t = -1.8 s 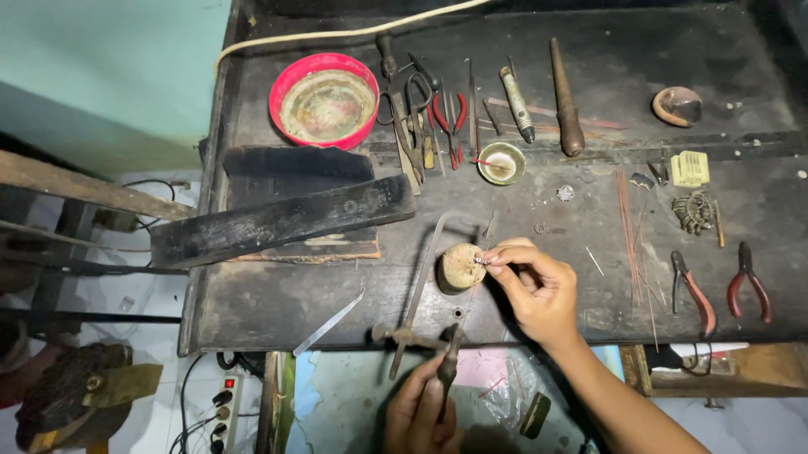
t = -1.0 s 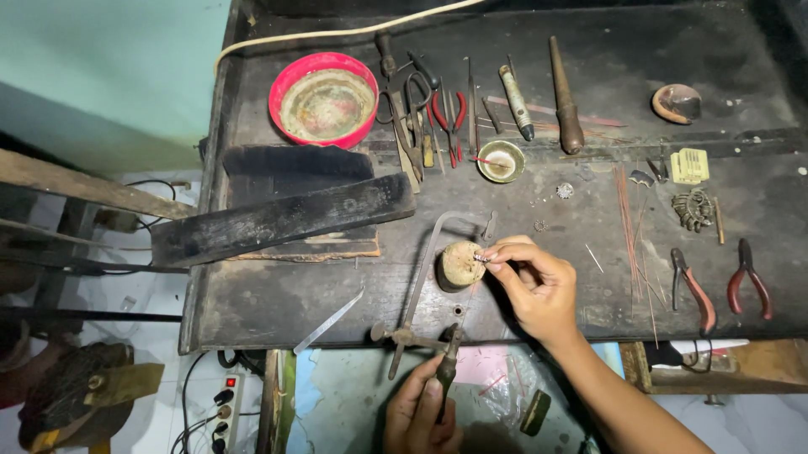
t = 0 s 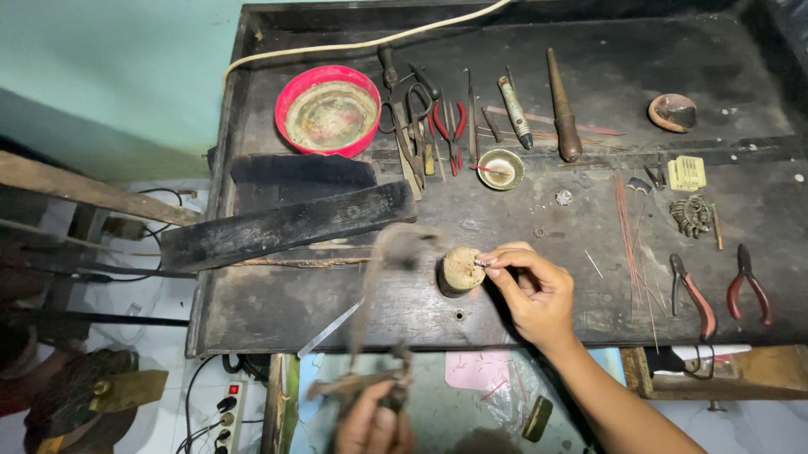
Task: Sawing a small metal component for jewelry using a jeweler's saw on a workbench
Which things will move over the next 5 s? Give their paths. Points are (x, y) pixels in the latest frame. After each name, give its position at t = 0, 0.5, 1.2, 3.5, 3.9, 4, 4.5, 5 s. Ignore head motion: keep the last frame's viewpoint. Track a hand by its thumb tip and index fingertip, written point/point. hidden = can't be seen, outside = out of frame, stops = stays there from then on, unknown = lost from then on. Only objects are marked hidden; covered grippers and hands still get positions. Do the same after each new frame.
jeweler's saw: (366, 373) (311, 318) (325, 313) (325, 313) (325, 313) (325, 313) (316, 310) (387, 341)
small metal jewelry piece: (481, 262) (484, 264) (501, 258) (495, 261) stops
red-handled pliers: (747, 282) (747, 282) (778, 296) hidden hidden hidden hidden hidden
left hand: (385, 414)/(401, 386) (327, 360)/(344, 360) (763, 320)/(758, 325) unknown
right hand: (491, 266)/(493, 270) (492, 269)/(499, 262) (506, 264)/(508, 253) (499, 267)/(496, 255) (500, 264)/(498, 254) (503, 262)/(501, 253) (505, 263)/(507, 257) (502, 261)/(499, 257)

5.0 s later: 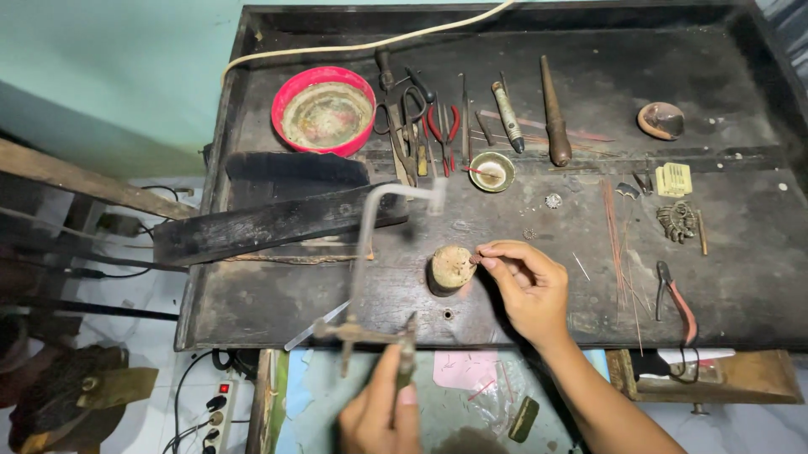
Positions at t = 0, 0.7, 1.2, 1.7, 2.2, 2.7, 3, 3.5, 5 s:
jeweler's saw: (371, 335) (456, 340) (439, 333) (447, 348) (455, 342) (459, 341) (454, 342) (451, 339) (477, 329)
left hand: (404, 387)/(401, 344) (437, 360)/(440, 327) (439, 366)/(430, 334) (439, 365)/(437, 337) (437, 365)/(441, 332) (437, 368)/(441, 332) (434, 370)/(438, 333) (428, 365)/(437, 329) (449, 360)/(452, 321)

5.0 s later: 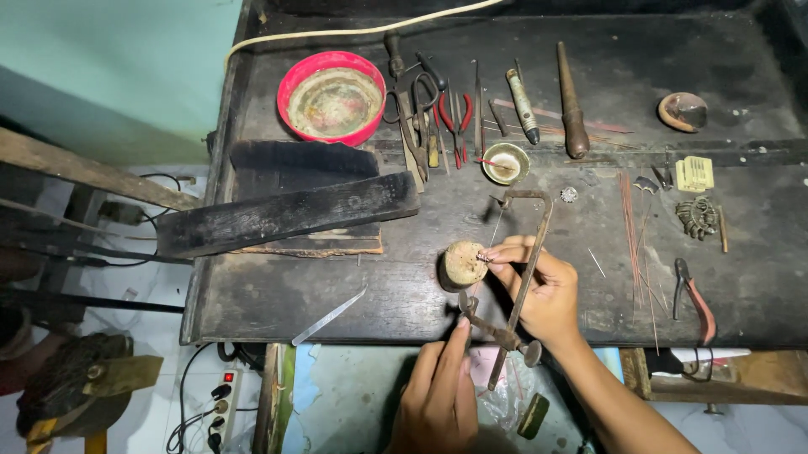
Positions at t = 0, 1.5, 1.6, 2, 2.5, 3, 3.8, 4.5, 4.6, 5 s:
jeweler's saw: (491, 330) (491, 326) (488, 343) (495, 351) (504, 328) (503, 333) (500, 329) (489, 366) stops
left hand: (461, 361)/(464, 322) (462, 360)/(467, 320) (455, 372)/(462, 335) (454, 375)/(465, 342) (464, 359)/(470, 324) (459, 363)/(468, 328) (463, 360)/(467, 326) (450, 387)/(458, 361) (453, 382)/(461, 353) (445, 388)/(462, 354)

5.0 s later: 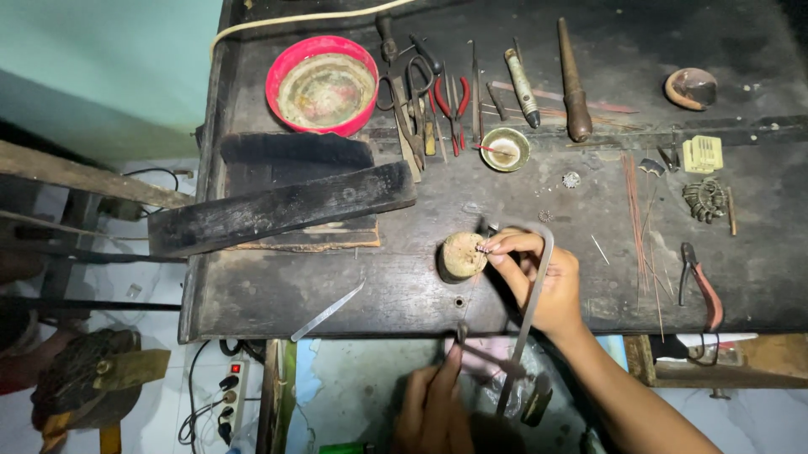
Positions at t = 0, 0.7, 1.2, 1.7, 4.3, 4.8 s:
jeweler's saw: (490, 358) (487, 363) (450, 340) (426, 325) (348, 360) (347, 365)
small metal jewelry piece: (482, 247) (484, 245) (483, 244) (483, 245) (572, 303) (571, 306)
left hand: (446, 382)/(463, 347) (450, 380)/(460, 350) (444, 384)/(447, 349) (440, 371)/(448, 341) (356, 398)/(355, 385) (405, 386)/(394, 380)
right hand: (494, 252)/(496, 252) (493, 252)/(496, 252) (494, 252)/(496, 252) (493, 251)/(496, 253) (567, 319)/(621, 310) (564, 323)/(622, 311)

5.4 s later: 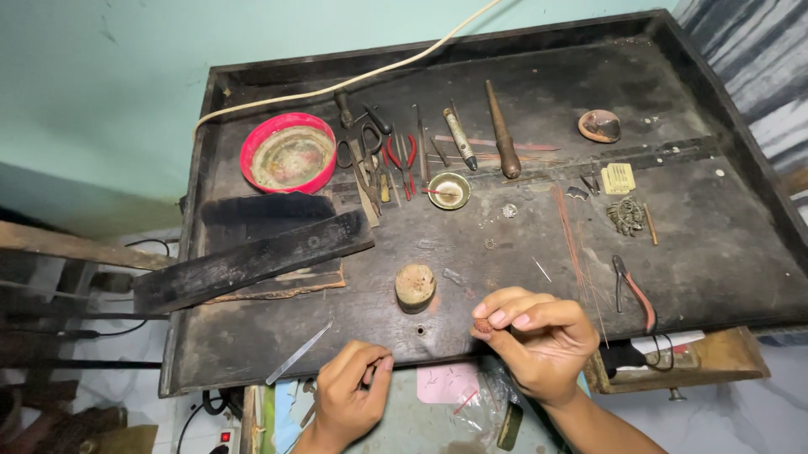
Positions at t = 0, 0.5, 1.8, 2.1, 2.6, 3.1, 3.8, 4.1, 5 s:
small metal jewelry piece: (482, 325) (447, 312) (446, 333) (445, 328) (444, 319) (450, 329) (453, 336) (458, 324) hidden
left hand: (386, 357)/(388, 357) (386, 363)/(391, 362) (365, 361)/(370, 358) (338, 381)/(289, 349) (400, 380)/(396, 350) (395, 375)/(389, 348) (399, 376)/(390, 354) (396, 376)/(386, 360) (397, 377)/(386, 348)
right hand: (481, 331)/(523, 328) (445, 315)/(448, 307) (447, 335)/(443, 328) (503, 261)/(504, 252) (445, 321)/(442, 311) (452, 334)/(445, 321) (457, 338)/(448, 328) (461, 328)/(454, 304) (449, 346)/(425, 317)

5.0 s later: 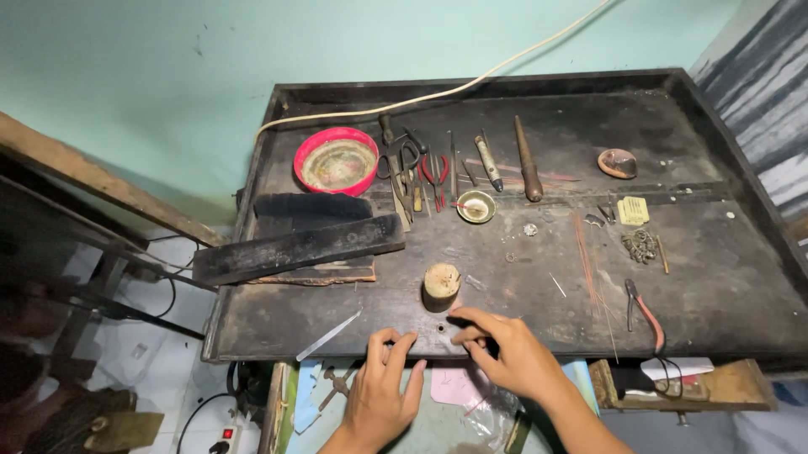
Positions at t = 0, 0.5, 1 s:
left hand: (422, 363)/(414, 335) (419, 360)/(414, 336) (425, 362)/(426, 346)
right hand: (471, 340)/(452, 311) (477, 324)/(475, 306) (475, 322)/(476, 307)

